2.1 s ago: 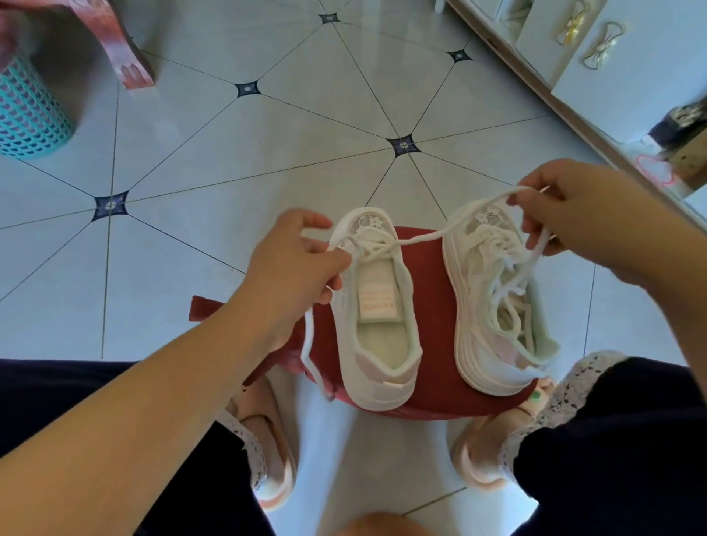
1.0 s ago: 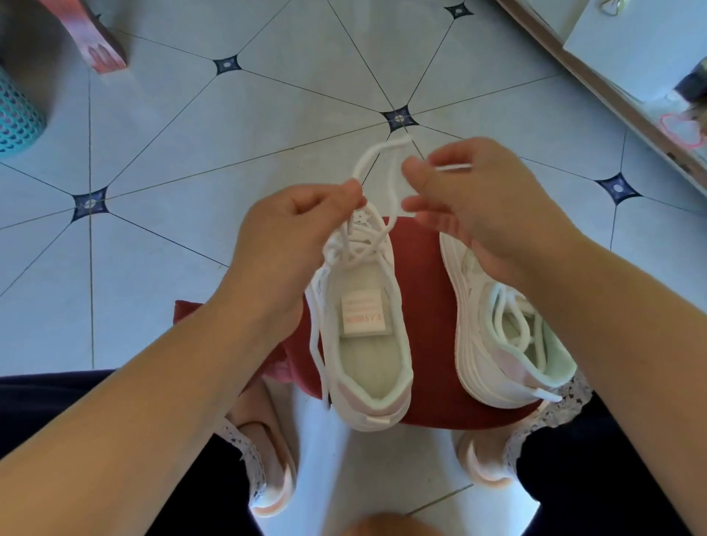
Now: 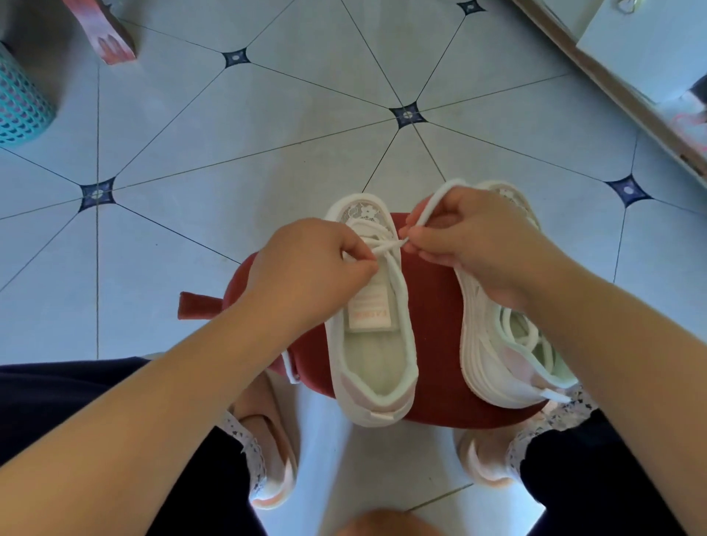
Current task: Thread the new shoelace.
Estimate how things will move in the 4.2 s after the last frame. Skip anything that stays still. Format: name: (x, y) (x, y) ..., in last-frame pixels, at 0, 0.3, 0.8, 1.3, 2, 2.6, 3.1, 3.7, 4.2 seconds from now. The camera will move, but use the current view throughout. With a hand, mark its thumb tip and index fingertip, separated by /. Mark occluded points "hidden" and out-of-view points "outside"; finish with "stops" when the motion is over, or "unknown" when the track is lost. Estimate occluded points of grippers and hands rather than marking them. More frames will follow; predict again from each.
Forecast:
white shoelace: (382, 243) (381, 242) (379, 245) (377, 240) (373, 243) (379, 244) (381, 246) (374, 241) (398, 254)
left hand: (375, 251)/(381, 258) (378, 254)/(383, 231) (389, 264)/(387, 250) (376, 274)/(380, 260) (368, 268)/(381, 261) (388, 269)/(382, 267) (348, 228)/(355, 237) (399, 277)/(387, 240) (416, 261)/(407, 245)
right hand: (403, 234)/(407, 221) (391, 247)/(394, 230) (383, 258)/(388, 242) (399, 233)/(405, 215) (389, 257)/(392, 243) (381, 269)/(386, 253) (405, 271)/(414, 249) (376, 245)/(373, 247) (472, 69)/(479, 41)

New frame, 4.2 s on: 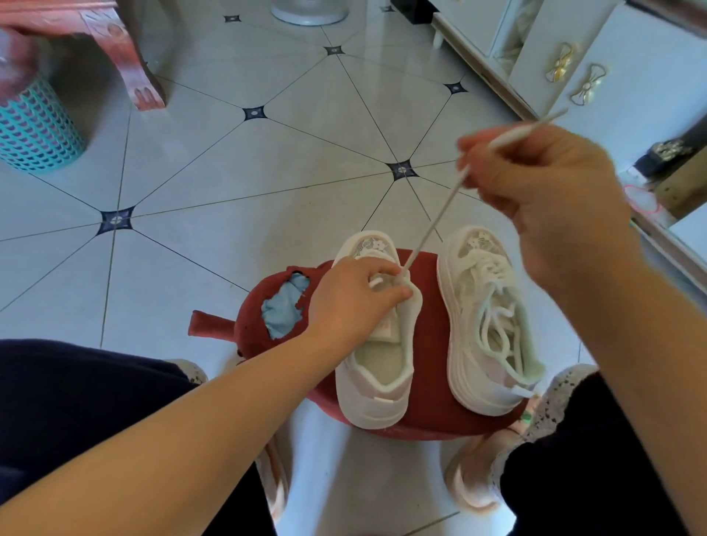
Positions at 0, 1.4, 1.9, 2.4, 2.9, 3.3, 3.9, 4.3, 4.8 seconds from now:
white shoelace: (407, 265) (383, 273) (366, 279) (359, 283) (359, 284) (358, 282) (365, 290) (368, 292) (354, 305)
left hand: (413, 283)/(405, 271) (347, 293)/(356, 280) (350, 280)/(354, 283) (345, 271)/(339, 270) (353, 277)/(351, 277) (355, 282)/(354, 282) (352, 286)/(340, 263) (363, 286)/(350, 267) (350, 288)/(343, 267)
right hand: (456, 151)/(460, 138) (447, 237)/(465, 240) (366, 239)/(352, 240) (360, 270)/(364, 259) (361, 302)/(359, 293) (347, 297)/(354, 293) (389, 295)/(391, 302) (376, 282)/(380, 286) (444, 383)/(436, 391)

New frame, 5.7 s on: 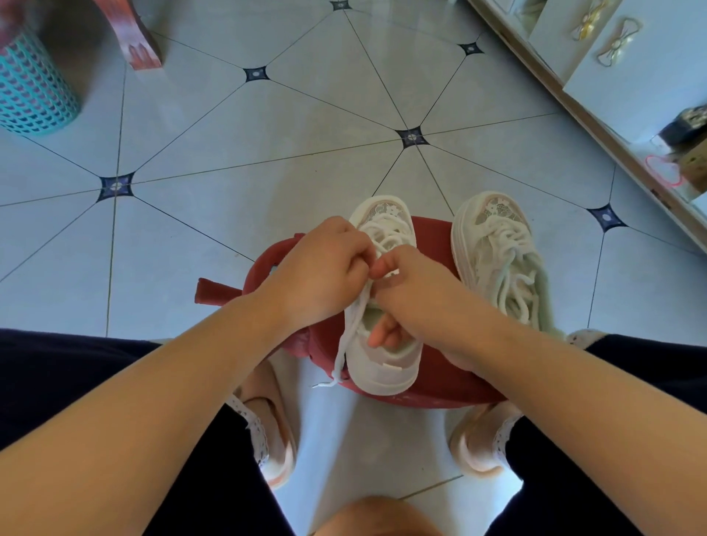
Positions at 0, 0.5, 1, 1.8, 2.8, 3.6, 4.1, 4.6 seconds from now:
white shoelace: (373, 252) (392, 242) (410, 235) (404, 243) (400, 234) (404, 236) (392, 235) (402, 237)
left hand: (360, 261)/(373, 266) (375, 262)/(378, 264) (407, 265)/(403, 255) (400, 270)/(401, 259) (402, 267)/(402, 249) (396, 258)/(393, 258) (271, 107)/(260, 83) (407, 255)/(403, 244)
right hand: (381, 289)/(362, 275) (537, 142)/(528, 136) (478, 194)/(482, 110) (425, 340)/(414, 325) (421, 255)/(417, 258) (394, 273)/(396, 243) (420, 265)/(433, 269) (413, 263)/(433, 274)

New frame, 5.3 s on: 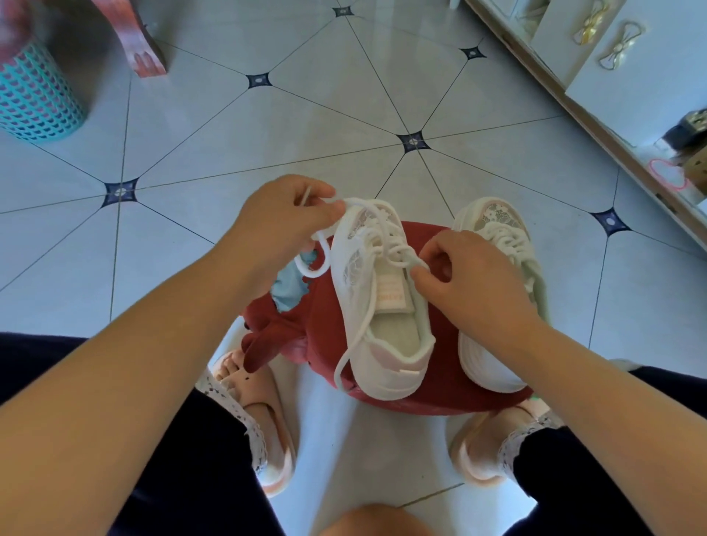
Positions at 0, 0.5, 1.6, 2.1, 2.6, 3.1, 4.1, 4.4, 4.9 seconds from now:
white shoelace: (381, 241) (358, 242) (362, 257) (377, 259) (379, 261) (369, 276) (375, 257) (381, 255) (402, 249)
left hand: (342, 200)/(342, 192) (334, 230)/(352, 225) (362, 267)/(351, 255) (360, 269)/(347, 254) (371, 277)/(359, 264) (356, 280)/(347, 254) (361, 276)/(367, 287) (373, 283)/(371, 284) (425, 282)/(394, 265)
right hand: (410, 262)/(422, 262) (377, 269)/(373, 241) (371, 279)/(352, 240) (432, 256)/(404, 234) (407, 260)/(401, 262) (501, 336)/(491, 343) (349, 295)/(383, 322) (440, 243)/(431, 262) (497, 186)/(465, 167)

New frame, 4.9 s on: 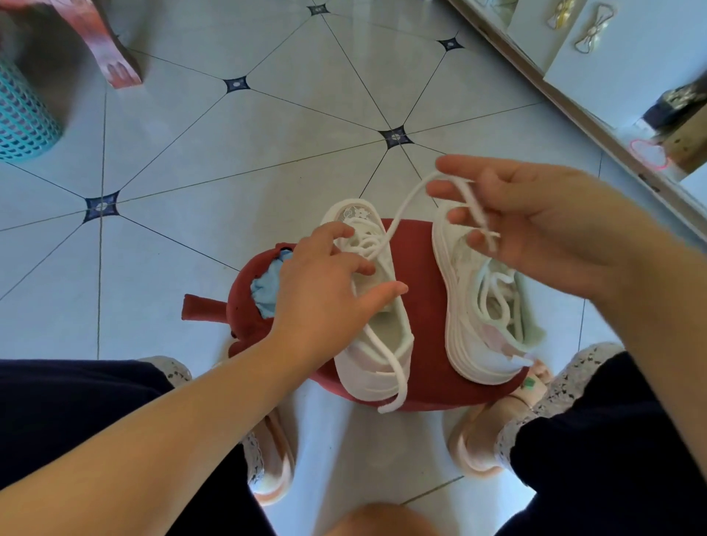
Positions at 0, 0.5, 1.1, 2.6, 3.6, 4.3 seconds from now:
white shoelace: (376, 249) (372, 247) (370, 247) (357, 262) (360, 270) (349, 267)
left hand: (403, 280)/(374, 264) (378, 275)/(379, 263) (386, 273)/(380, 261) (311, 224)/(299, 199) (345, 271)/(347, 238) (348, 271)/(336, 235)
right hand: (465, 179)/(432, 162) (411, 244)/(409, 206) (398, 269)/(390, 224) (386, 275)/(389, 233) (382, 296)/(365, 266) (350, 270)/(350, 267)

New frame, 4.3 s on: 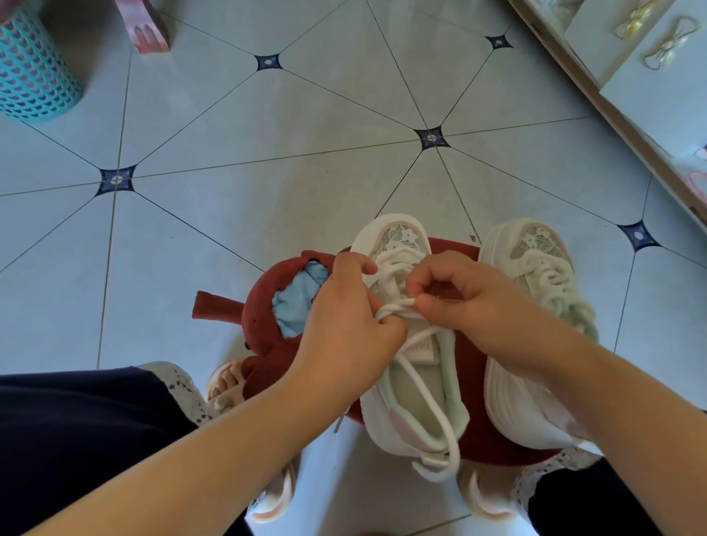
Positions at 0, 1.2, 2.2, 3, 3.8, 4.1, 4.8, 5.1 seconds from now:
white shoelace: (400, 305) (405, 302) (402, 298) (399, 303) (414, 310) (406, 312) stops
left hand: (393, 305)/(386, 264) (397, 262)/(391, 280) (372, 261)/(379, 260) (365, 260)/(377, 265) (368, 296)/(387, 297) (374, 299)/(381, 305) (390, 309)/(375, 320) (397, 267)/(360, 289)
right hand: (400, 307)/(402, 306) (415, 286)/(411, 275) (440, 279)/(431, 279) (429, 280)/(421, 291) (415, 271)/(426, 289) (413, 273)/(413, 284) (409, 272)/(421, 283) (406, 277)/(418, 289)

